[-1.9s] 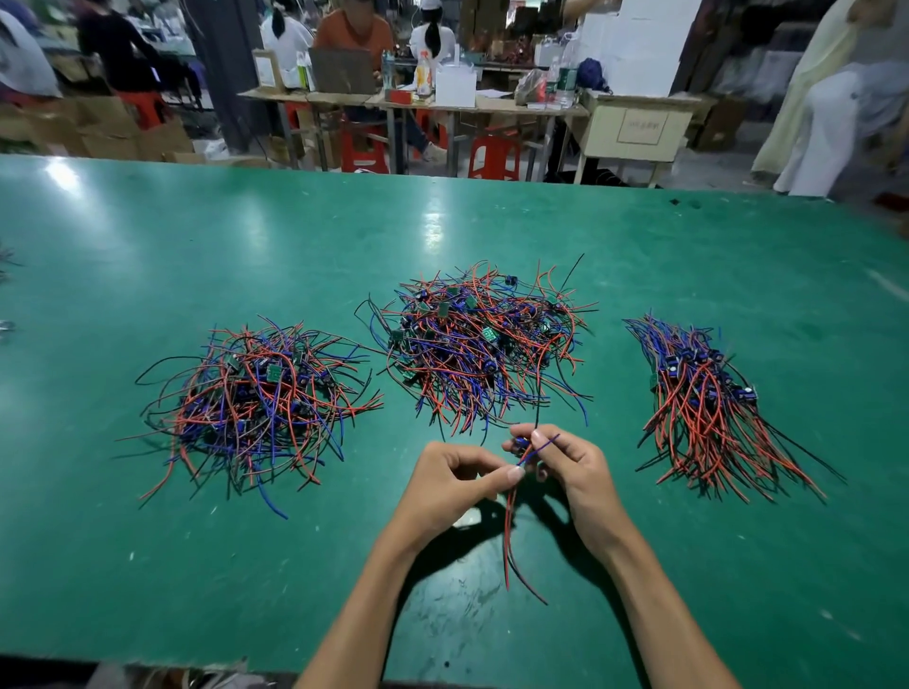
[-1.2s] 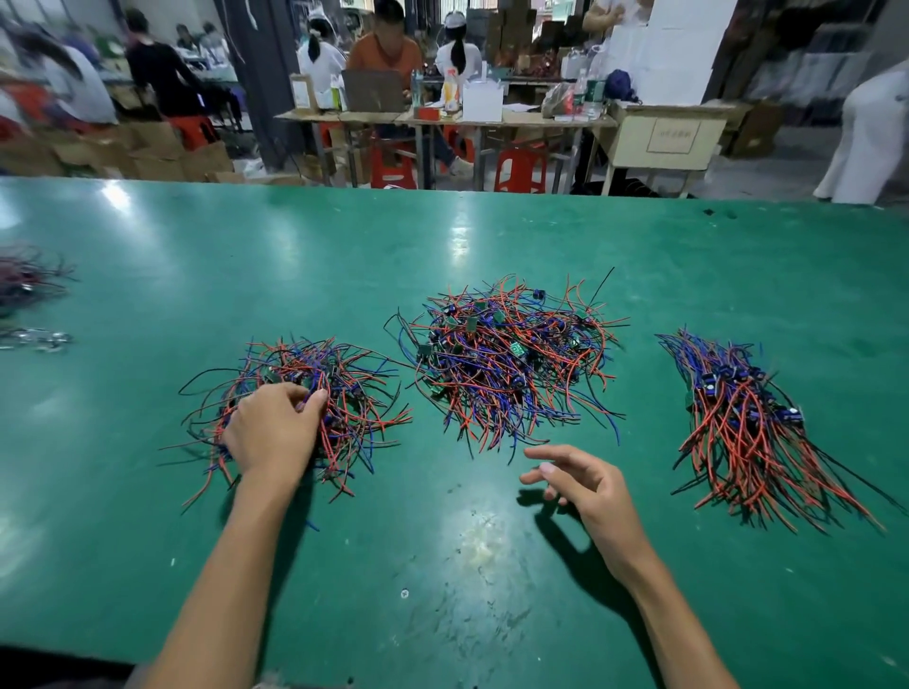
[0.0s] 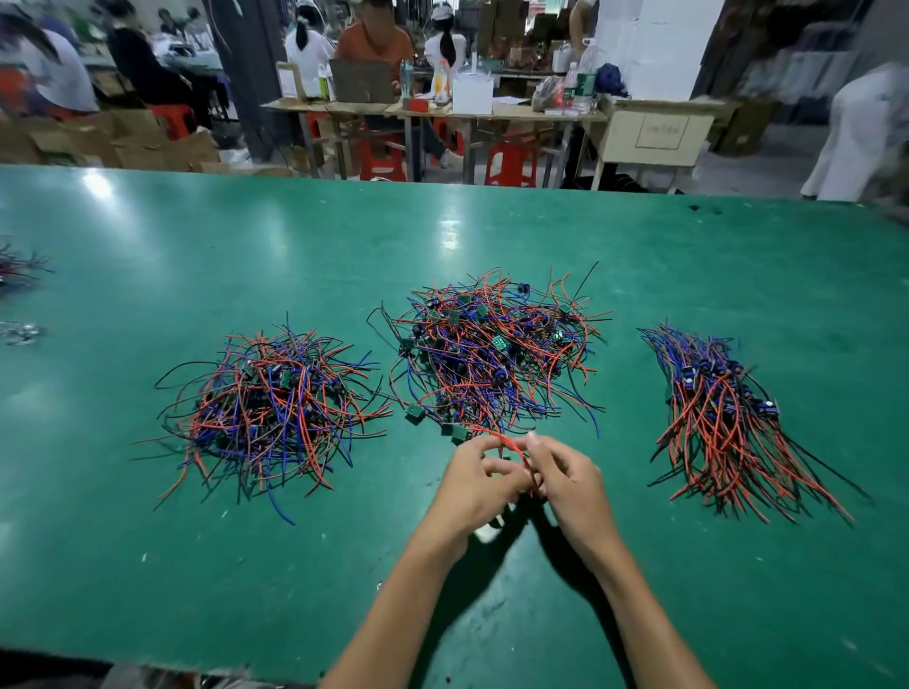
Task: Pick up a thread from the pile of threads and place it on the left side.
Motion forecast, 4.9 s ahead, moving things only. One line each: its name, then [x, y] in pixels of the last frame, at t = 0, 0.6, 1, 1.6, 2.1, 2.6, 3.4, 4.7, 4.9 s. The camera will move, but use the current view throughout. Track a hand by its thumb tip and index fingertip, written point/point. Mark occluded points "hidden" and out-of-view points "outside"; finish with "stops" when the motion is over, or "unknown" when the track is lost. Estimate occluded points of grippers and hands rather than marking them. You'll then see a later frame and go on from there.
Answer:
small circuit module with colored wires: [459, 435] [476, 430] [489, 435] [479, 441] [395, 351] hidden hidden hidden hidden
small circuit module with colored wires: [476, 433] [487, 441] [504, 444] [502, 448] [499, 449] [496, 454] hidden hidden hidden
small circuit module with colored wires: [415, 415] [415, 415] [415, 415] [415, 415] [415, 415] [415, 415] [382, 430] hidden hidden
left hand: [526, 478]/[519, 447] [485, 430]/[492, 472] [492, 434]/[491, 436] [479, 447]/[463, 430] [393, 357]/[385, 351] [316, 454]/[319, 385] [393, 323]/[383, 325] [336, 366]/[320, 364] [417, 372]/[410, 360]
right hand: [527, 436]/[510, 450] [548, 435]/[529, 442] [583, 444]/[567, 444] [582, 429]/[562, 424] [603, 420]/[557, 427] [472, 486]/[489, 442] [559, 441]/[534, 440] [531, 456]/[520, 454] [532, 455]/[520, 454]

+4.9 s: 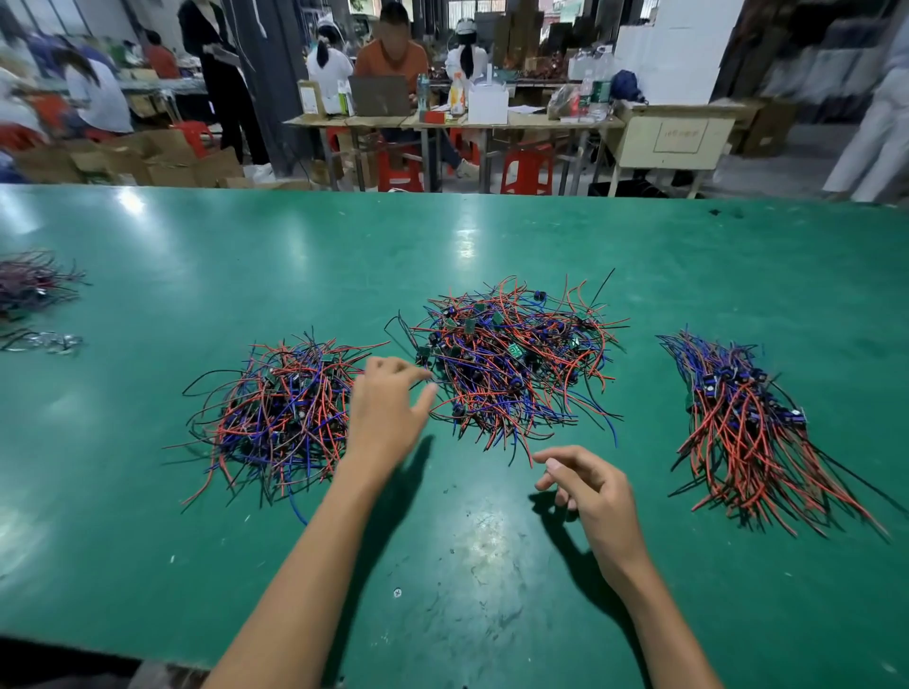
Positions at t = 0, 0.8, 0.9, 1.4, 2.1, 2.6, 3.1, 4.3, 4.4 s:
small circuit module with colored wires: hidden [542, 489] [538, 494] [487, 448] [548, 471] hidden hidden hidden hidden
small circuit module with colored wires: hidden hidden hidden hidden hidden [462, 414] [466, 418] [483, 437] [452, 418]
left hand: [433, 381]/[427, 369] [544, 503]/[544, 500] [551, 516]/[547, 521] [512, 435]/[526, 447] [564, 481]/[567, 455] [354, 386]/[319, 380] [480, 423]/[466, 412] [487, 444]/[471, 420] [464, 426]/[437, 393]
right hand: [548, 463]/[536, 462] [537, 443]/[526, 461] [537, 452]/[525, 462] [517, 481]/[508, 499] [570, 449]/[548, 470] [561, 457]/[534, 467] [547, 468]/[530, 471] [535, 505]/[520, 479] [548, 488]/[549, 459]

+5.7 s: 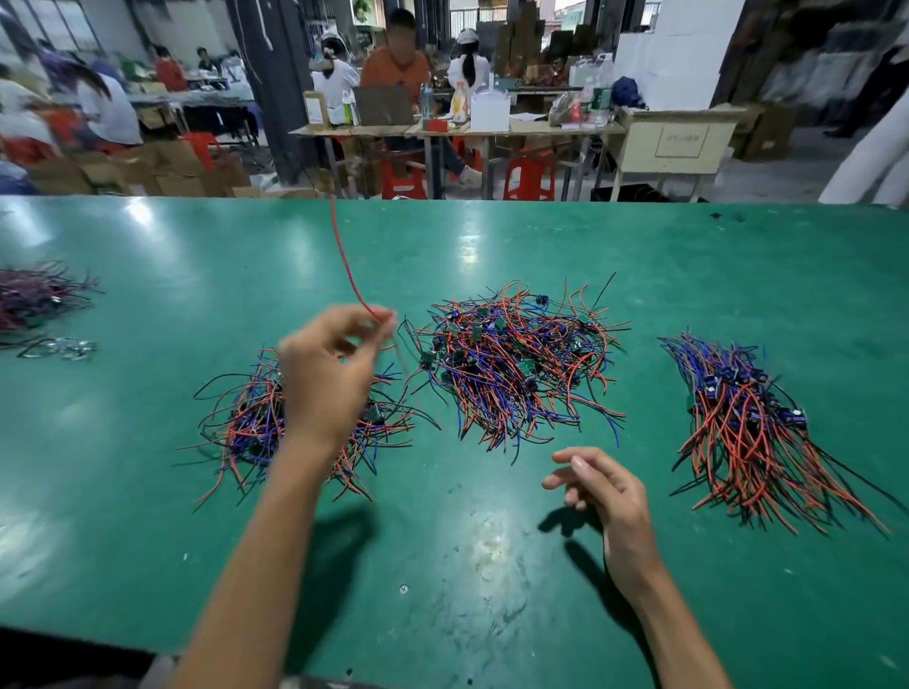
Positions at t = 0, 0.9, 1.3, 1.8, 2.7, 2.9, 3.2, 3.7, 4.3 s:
small circuit module with colored wires: hidden hidden [484, 406] [558, 448] [521, 464] [509, 456] [356, 346] hidden hidden
left hand: [390, 321]/[387, 315] [471, 385]/[457, 393] [487, 391]/[488, 393] [574, 506]/[575, 506] [517, 451]/[526, 457] [502, 445]/[509, 451] [373, 333]/[361, 345] [452, 398]/[451, 380] [550, 460]/[564, 458]
right hand: [573, 462]/[555, 464] [555, 473]/[545, 469] [551, 467]/[544, 465] [573, 443]/[535, 454] [529, 491]/[533, 523] [521, 488]/[527, 516] [536, 483]/[526, 495] [541, 481]/[531, 491] [550, 449]/[537, 442]

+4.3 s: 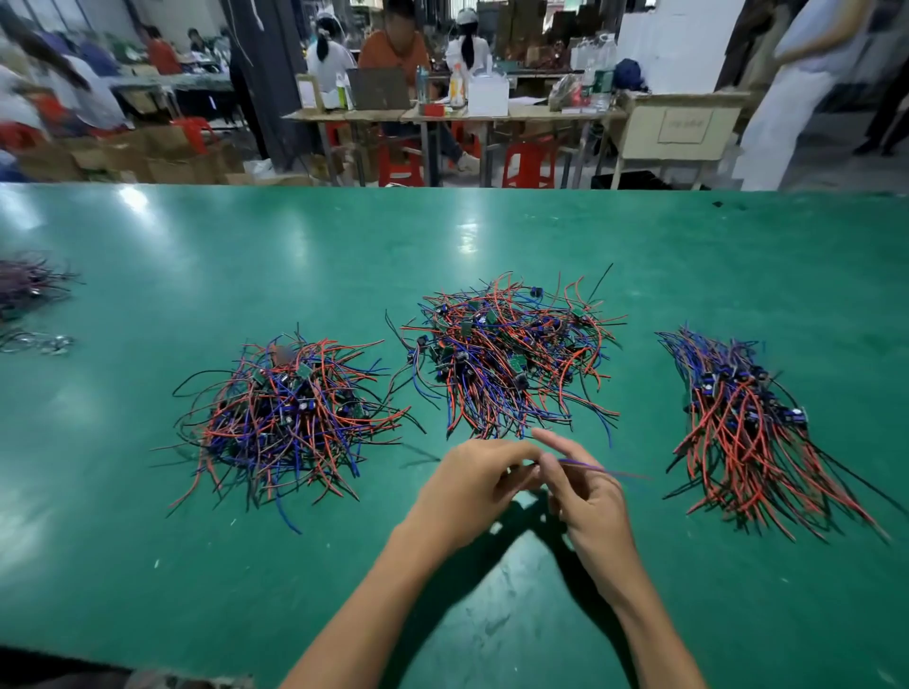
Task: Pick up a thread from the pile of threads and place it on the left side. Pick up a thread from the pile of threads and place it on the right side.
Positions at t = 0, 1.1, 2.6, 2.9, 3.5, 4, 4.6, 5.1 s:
small circuit module with colored wires: [540, 460] [509, 476] hidden hidden hidden hidden hidden hidden
small circuit module with colored wires: hidden hidden [488, 442] [484, 458] [473, 436] [466, 427] [293, 377] hidden
left hand: [538, 464]/[553, 462] [511, 486]/[515, 482] [488, 432]/[488, 464] [555, 512]/[555, 534] [468, 434]/[475, 424] [465, 426]/[447, 409] [314, 366]/[306, 363] [434, 378]/[429, 364]
right hand: [538, 453]/[525, 445] [556, 452]/[535, 459] [537, 468]/[523, 473] [542, 453]/[517, 473] [513, 489]/[503, 497] [522, 483]/[502, 487] [517, 489]/[508, 486] [526, 485]/[511, 484]

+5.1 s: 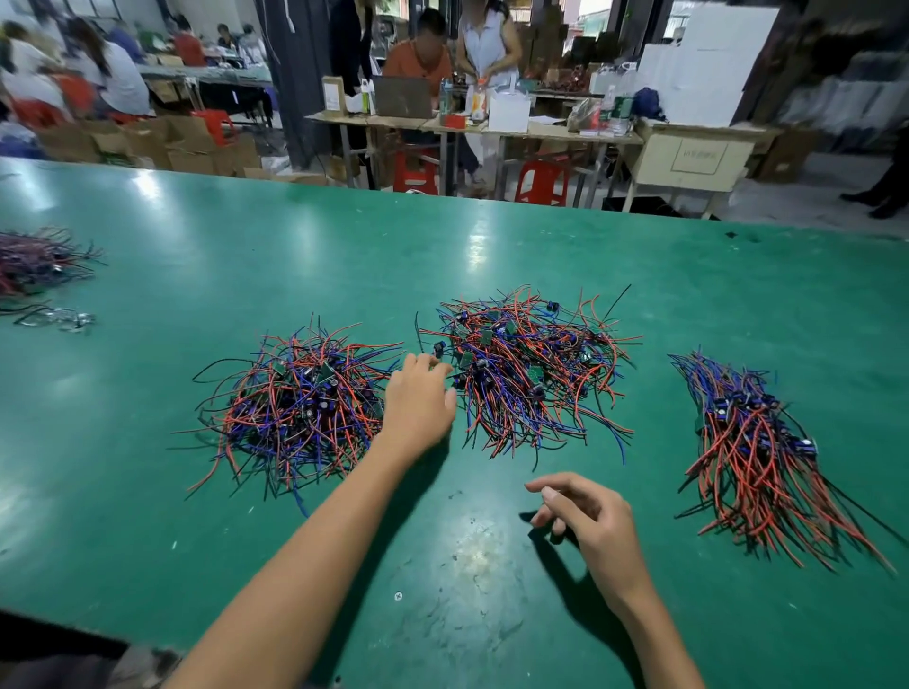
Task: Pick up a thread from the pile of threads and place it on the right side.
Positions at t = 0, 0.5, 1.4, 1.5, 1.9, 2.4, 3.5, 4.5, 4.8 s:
small circuit module with colored wires: [439, 348] [442, 357] [419, 365] [374, 348] hidden hidden hidden hidden hidden
small circuit module with colored wires: hidden hidden hidden hidden hidden [463, 374] [332, 370] hidden hidden
small circuit module with colored wires: hidden hidden hidden hidden hidden hidden hidden [469, 345] [491, 347]
left hand: [454, 382]/[449, 369] [457, 415]/[447, 393] [414, 375]/[406, 391] [370, 351]/[354, 365] [441, 381]/[435, 361] [475, 372]/[460, 371] [355, 353]/[339, 362] [473, 355]/[459, 332] [491, 356]/[478, 324]

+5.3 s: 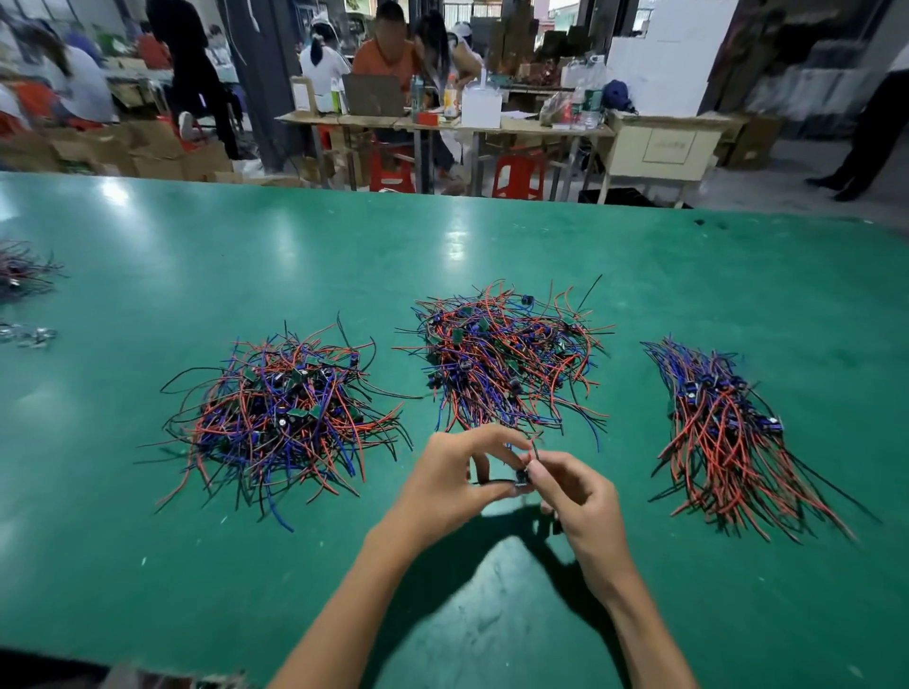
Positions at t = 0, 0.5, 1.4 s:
small circuit module with colored wires: [521, 479] [520, 475] [319, 396]
left hand: [525, 490]/[527, 446] [519, 481]/[521, 460] [336, 394]/[326, 382]
right hand: [531, 465]/[521, 462] [531, 466]/[518, 456] [524, 485]/[510, 477]

